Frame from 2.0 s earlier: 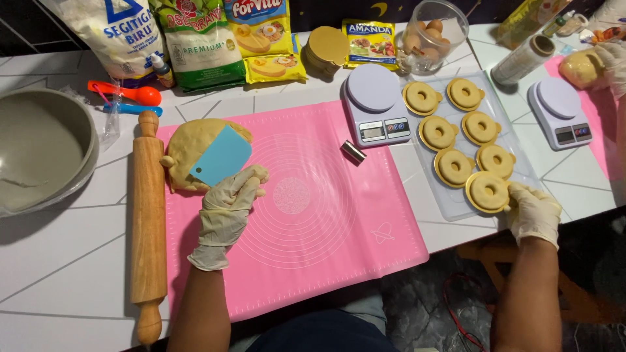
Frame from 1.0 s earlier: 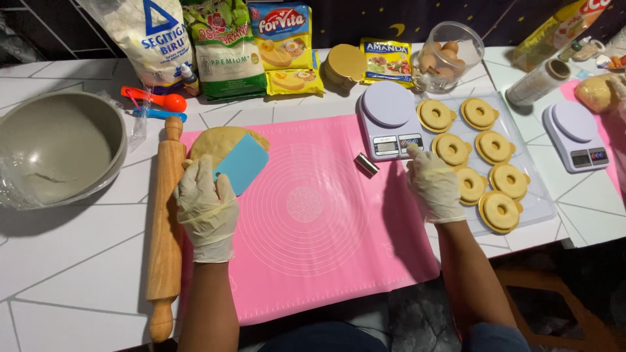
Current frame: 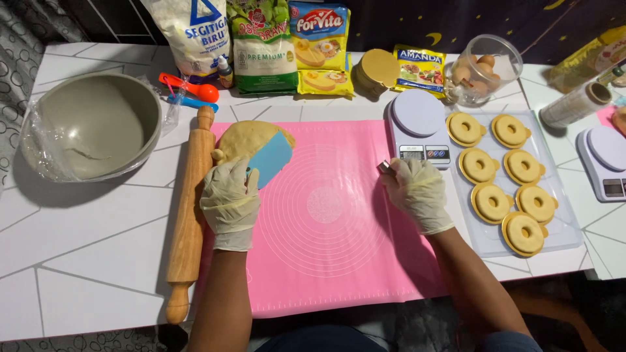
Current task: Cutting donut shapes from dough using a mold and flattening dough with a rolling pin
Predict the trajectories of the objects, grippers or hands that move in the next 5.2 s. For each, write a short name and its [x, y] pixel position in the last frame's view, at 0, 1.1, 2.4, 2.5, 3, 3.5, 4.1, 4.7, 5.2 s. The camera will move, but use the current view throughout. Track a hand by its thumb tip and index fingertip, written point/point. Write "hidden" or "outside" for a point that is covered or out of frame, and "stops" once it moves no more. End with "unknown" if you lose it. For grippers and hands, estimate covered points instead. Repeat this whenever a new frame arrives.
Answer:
blue plastic dough scraper: [270, 159] [275, 166] [222, 176] [224, 177] [267, 204] [289, 163] [266, 142] [271, 149] [272, 180]
small metal tube cutter: [386, 169] [384, 139] stops
small dough portion: hidden hidden hidden hidden [277, 210] [264, 195] [275, 183] [411, 103] [423, 113]
left hand: [255, 170]/[247, 159] [266, 174]/[266, 163] [238, 163]/[234, 121] [234, 149]/[233, 119] [234, 170]/[236, 117] [270, 148]/[264, 137] [257, 139]/[226, 116] [255, 149]/[251, 150] [276, 187]/[262, 183]
right hand: [380, 179]/[393, 165] [278, 169]/[281, 166] [237, 173]/[234, 162] [237, 176]/[239, 164] [274, 197]/[268, 192] [297, 159]/[288, 144] [276, 195]/[270, 185] [404, 89]/[406, 79] [284, 180]/[276, 167]

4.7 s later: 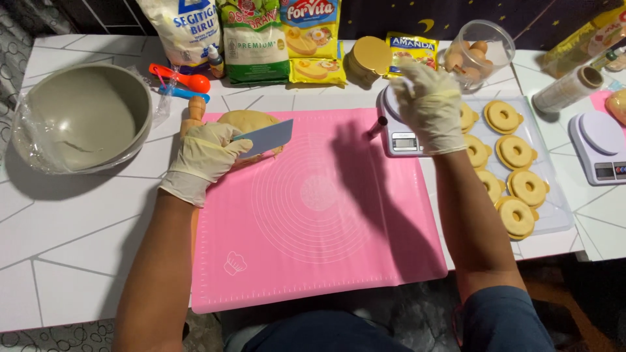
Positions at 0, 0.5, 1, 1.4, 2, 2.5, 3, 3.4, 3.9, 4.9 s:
blue plastic dough scraper: [264, 139] [265, 170] [273, 142] [271, 143] [297, 161] [293, 162] [279, 148] [279, 149] [279, 150] [283, 135]
small dough portion: [403, 90] [415, 99] stops
small dough scrap: hidden hidden hidden hidden [302, 175] [292, 180] [397, 98] [416, 92] hidden hidden
left hand: [248, 139]/[244, 141] [270, 177]/[256, 173] [273, 143]/[263, 138] [263, 134]/[252, 133] [277, 147]/[263, 138] [281, 153]/[263, 152] [262, 145]/[247, 149] [264, 146]/[248, 151] [266, 147]/[249, 147] [277, 151]/[267, 146]
right hand: [396, 76]/[397, 65] [278, 169]/[269, 156] [283, 137]/[284, 133] [275, 138]/[280, 132] [300, 159]/[295, 143] [287, 191]/[297, 181] [393, 97]/[396, 92] [419, 92]/[423, 88] [325, 200]/[329, 192] [297, 128]/[284, 123]

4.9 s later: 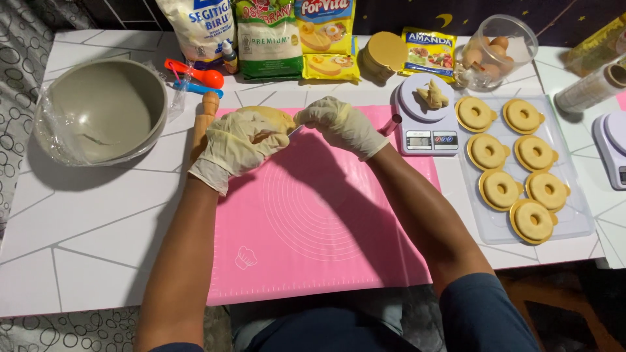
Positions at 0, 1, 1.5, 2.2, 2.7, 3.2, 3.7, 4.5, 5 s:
blue plastic dough scraper: [294, 131] [283, 160] [297, 158] [287, 153] [292, 153] [280, 147] stops
small dough portion: [431, 96] [431, 96] [431, 96] [431, 96] [431, 96] [431, 96] [431, 96] [456, 80] [385, 143]
small dough scrap: hidden [288, 168] [298, 162] [436, 90] hidden hidden hidden hidden hidden
left hand: [288, 147]/[277, 142] [285, 137]/[269, 137] [295, 162]/[277, 164] [270, 151]/[257, 152] [289, 144]/[270, 150] [322, 184]/[314, 181] [319, 165]/[304, 173] [314, 169]/[304, 168] [313, 184]/[303, 176]
right hand: [308, 124]/[295, 119] [288, 146]/[287, 150] [305, 189]/[295, 171] [431, 91]/[434, 84] [427, 100]/[419, 94] [352, 209]/[347, 199] [373, 163]/[371, 152] [460, 63]/[467, 54] [368, 139]/[370, 126]

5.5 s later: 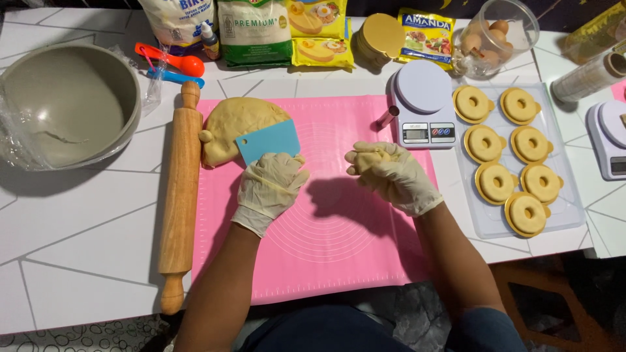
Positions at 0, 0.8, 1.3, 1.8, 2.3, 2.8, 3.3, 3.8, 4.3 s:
small dough portion: [370, 161] [351, 157] [362, 153] [365, 153] [375, 163] [373, 152] [360, 156] [376, 161] [373, 157]
left hand: [307, 179]/[290, 167] [301, 191]/[294, 170] [308, 175]/[297, 165] [290, 169]/[286, 164] [302, 164]/[287, 158] [312, 183]/[291, 160] stops
right hand: [364, 163]/[355, 144] [344, 162]/[338, 134] [362, 151]/[350, 130] [361, 160]/[349, 127] [359, 161]/[365, 169] [365, 156]/[362, 138] [352, 165]/[342, 143] [360, 164]/[357, 158] [368, 161]/[360, 146]

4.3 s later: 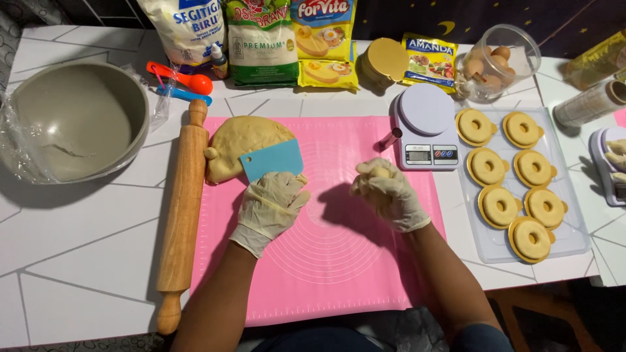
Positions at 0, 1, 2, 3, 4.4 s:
small dough portion: [375, 178] [371, 181] [374, 191] [380, 186] [373, 183]
left hand: [310, 204]/[292, 173] [308, 198]/[302, 183] [310, 197]/[301, 188] [308, 190]/[288, 175] [294, 187]/[283, 186]
right hand: [369, 182]/[362, 167] [373, 177]/[357, 158] [366, 187]/[361, 188] [352, 193]/[363, 197] [365, 182]/[366, 173]

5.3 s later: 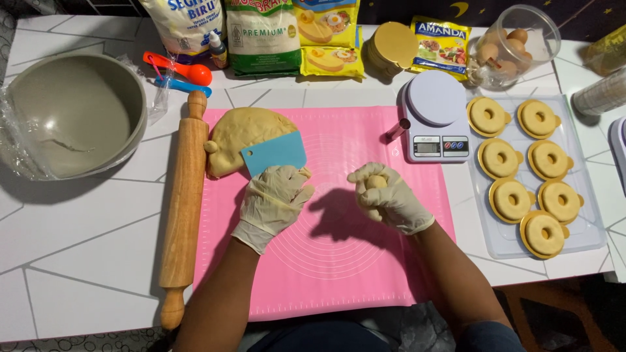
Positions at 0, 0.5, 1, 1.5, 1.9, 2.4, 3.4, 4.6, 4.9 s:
wooden rolling pin: [185, 203] [185, 203] [184, 198] [173, 198] [171, 200] [174, 195] [342, 215] [337, 254] [333, 224]
small dough portion: [376, 183] [376, 186] [357, 209] [336, 235] [341, 235] [339, 226] stops
left hand: [301, 183]/[294, 170] [311, 210]/[298, 195] [219, 236]/[175, 213] [196, 232]/[145, 212] [187, 226]/[139, 214] [188, 235]/[140, 222] [318, 236]/[327, 198] [310, 266]/[304, 241] [307, 212]/[295, 173]
right hand: [359, 201]/[356, 179] [354, 208]/[357, 186] [355, 210]/[344, 211] [335, 247]/[317, 233] [335, 242]/[323, 234] [337, 225]/[323, 227] [373, 199]/[381, 193] [373, 265]/[384, 232] [367, 204]/[373, 189]

